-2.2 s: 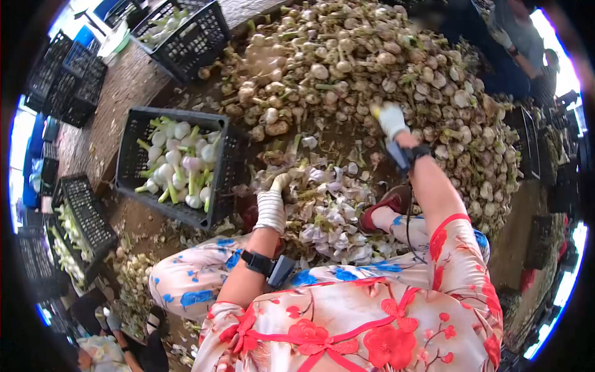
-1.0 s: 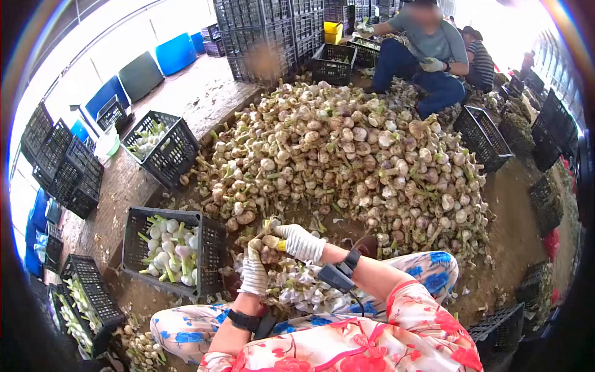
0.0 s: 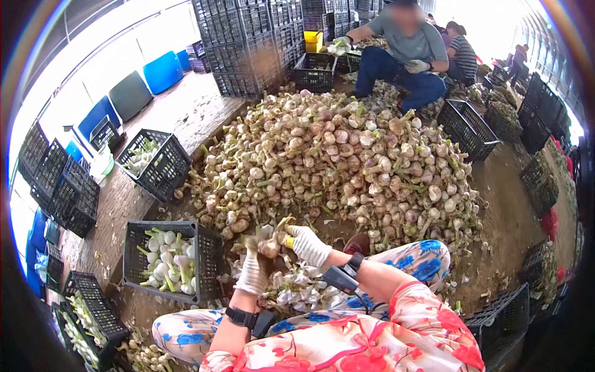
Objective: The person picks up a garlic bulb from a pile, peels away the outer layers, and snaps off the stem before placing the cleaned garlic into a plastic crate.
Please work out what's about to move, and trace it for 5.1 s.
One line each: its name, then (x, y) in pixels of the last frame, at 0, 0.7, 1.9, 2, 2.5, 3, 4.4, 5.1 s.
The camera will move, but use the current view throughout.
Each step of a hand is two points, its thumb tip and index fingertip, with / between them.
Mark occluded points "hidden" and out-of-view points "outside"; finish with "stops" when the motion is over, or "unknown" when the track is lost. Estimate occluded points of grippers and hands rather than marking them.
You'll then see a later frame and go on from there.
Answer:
garlic bulb with green stem: (269, 247) (268, 240) (252, 236) (249, 237) (258, 244) (266, 248) (263, 236) (261, 241)
left hand: (249, 237)/(274, 234) (254, 232)/(270, 226) (242, 230)/(244, 227) (238, 230)/(242, 229) (250, 236)/(252, 231) (258, 237)/(262, 233) (246, 229)/(250, 224) (240, 230)/(245, 226)
right hand: (278, 237)/(275, 237) (272, 235)/(269, 232) (291, 248)/(288, 238) (294, 260)/(288, 251) (267, 230)/(267, 236) (272, 240)/(278, 238) (276, 236)/(281, 234) (296, 232)/(303, 228)

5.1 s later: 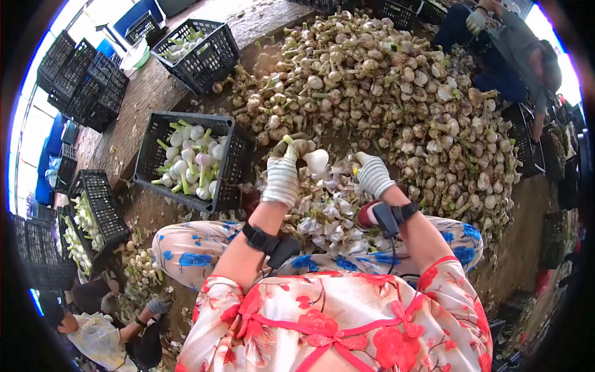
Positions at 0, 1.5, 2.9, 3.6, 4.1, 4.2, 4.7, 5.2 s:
garlic bulb with green stem: hidden hidden (319, 165) (346, 177) (343, 166) (344, 166) (330, 167) (306, 154)
left hand: (294, 140)/(301, 137) (291, 166)/(289, 154) (307, 144)/(322, 146) (340, 150)/(360, 165) (335, 146)/(356, 161) (335, 151)/(353, 156) (321, 151)/(327, 146) (291, 142)/(307, 138)
right hand: (351, 160)/(358, 158) (337, 96)/(334, 87) (324, 157)/(319, 156) (352, 172)/(347, 172) (353, 164)/(351, 156) (361, 160)/(357, 155) (349, 164)/(339, 160) (348, 194)/(348, 188)

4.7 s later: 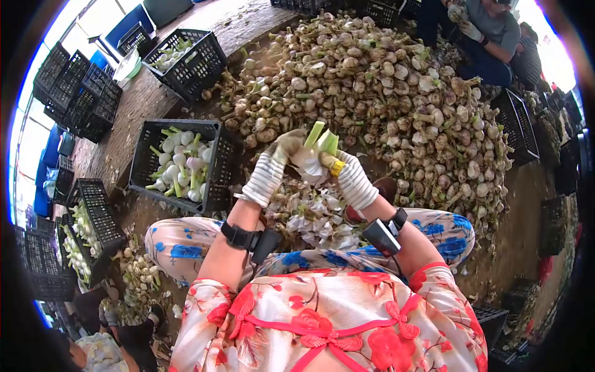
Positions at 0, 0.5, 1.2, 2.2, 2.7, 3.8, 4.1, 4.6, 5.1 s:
garlic bulb with green stem: (306, 158) (282, 147) (184, 26) hidden hidden hidden hidden hidden hidden
large garlic bulb with green stem: hidden hidden hidden (339, 77) (288, 138) (289, 156) (280, 154) (268, 149) (215, 140)
left hand: (296, 144)/(303, 139) (267, 136)/(282, 133) (183, 85)/(208, 98) (284, 127)/(295, 131) (287, 135)/(289, 126) (277, 133)/(302, 143) (284, 153)/(273, 140) (247, 137)/(265, 134) (195, 136)/(209, 134)
right hand: (323, 154)/(315, 151) (332, 188)/(333, 182) (329, 178)/(332, 175) (339, 81)/(346, 72) (296, 127)/(299, 131) (301, 153)/(299, 145) (299, 146)/(296, 144) (299, 182)/(302, 175) (317, 170)/(320, 168)

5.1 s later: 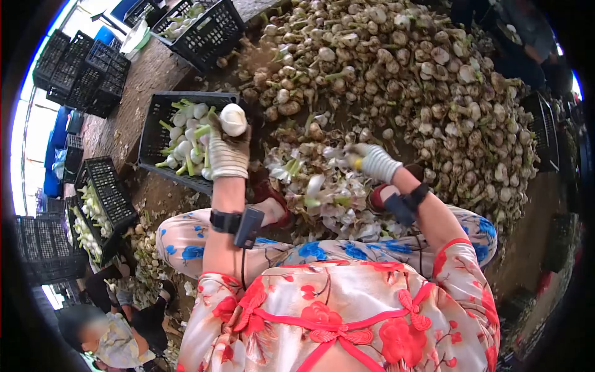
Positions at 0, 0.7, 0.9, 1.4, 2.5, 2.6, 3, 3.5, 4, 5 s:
large garlic bulb with green stem: (232, 120) (194, 116) (191, 113) hidden hidden hidden hidden hidden hidden hidden
garlic bulb with green stem: hidden hidden hidden (324, 126) (306, 142) (307, 142) (308, 132) (302, 144) (278, 132) (221, 43)
left hand: (208, 116)/(225, 112) (190, 122)/(212, 115) (248, 118)/(255, 121) (320, 123)/(323, 124) (298, 133)/(305, 125) (288, 128)/(312, 131) (319, 142)/(300, 120) (312, 145)/(309, 129) (256, 130)/(274, 116) (267, 142)/(260, 137)
right hand: (348, 157)/(350, 154) (399, 129)/(407, 134) (389, 132)/(395, 134) (330, 133)/(329, 118) (321, 132)/(321, 130) (321, 128)/(319, 132) (331, 127)/(327, 125) (322, 136)/(312, 138) (335, 136)/(336, 131) (237, 40)/(238, 48)

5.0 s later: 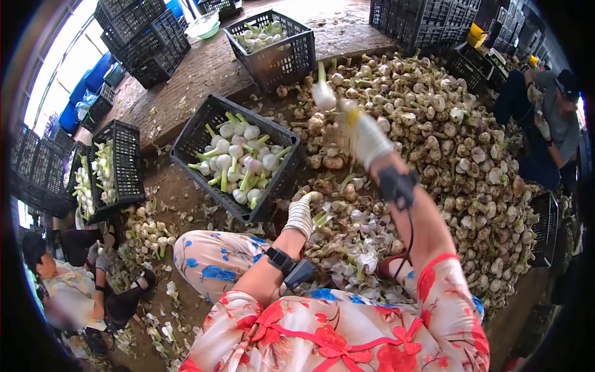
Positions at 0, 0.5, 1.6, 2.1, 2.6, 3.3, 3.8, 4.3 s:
garlic bulb with green stem: hidden hidden (361, 225) (357, 215) (350, 218) (331, 195) (333, 205) (255, 155)
left hand: (316, 194)/(310, 186) (331, 201)/(330, 193) (354, 205)/(368, 203) (363, 224)/(362, 204) (356, 206)/(356, 198) (321, 182)/(335, 185) (321, 181)/(332, 182) (267, 162)/(281, 166)
right hand: (343, 101)/(334, 105) (401, 241)/(403, 234) (378, 217)/(368, 214) (378, 212)/(373, 207) (371, 226)/(367, 215) (369, 246)/(370, 235) (334, 261)/(333, 250) (400, 220)/(405, 213)

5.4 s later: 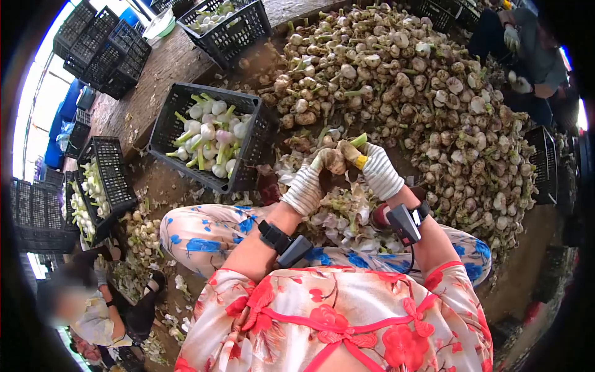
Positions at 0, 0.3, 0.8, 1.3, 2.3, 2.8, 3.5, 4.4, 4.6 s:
garlic bulb with green stem: (335, 160) (335, 151) (325, 156) (322, 159) (333, 155) (337, 152) (313, 162) hidden hidden
left hand: (321, 151)/(337, 155) (338, 158)/(333, 136) (309, 143)/(330, 150) (333, 163)/(326, 139) (334, 165)/(332, 144) (328, 160)/(328, 137) (308, 141)/(317, 142) (307, 135)/(312, 138) (331, 133)/(336, 137)
right hand: (345, 149)/(338, 149) (352, 144)/(345, 143) (345, 149)/(339, 144) (345, 152)/(341, 144) (354, 146)/(349, 147) (352, 149)/(348, 154) (351, 166)/(356, 165) (356, 161)/(360, 152) (340, 142)/(335, 144)

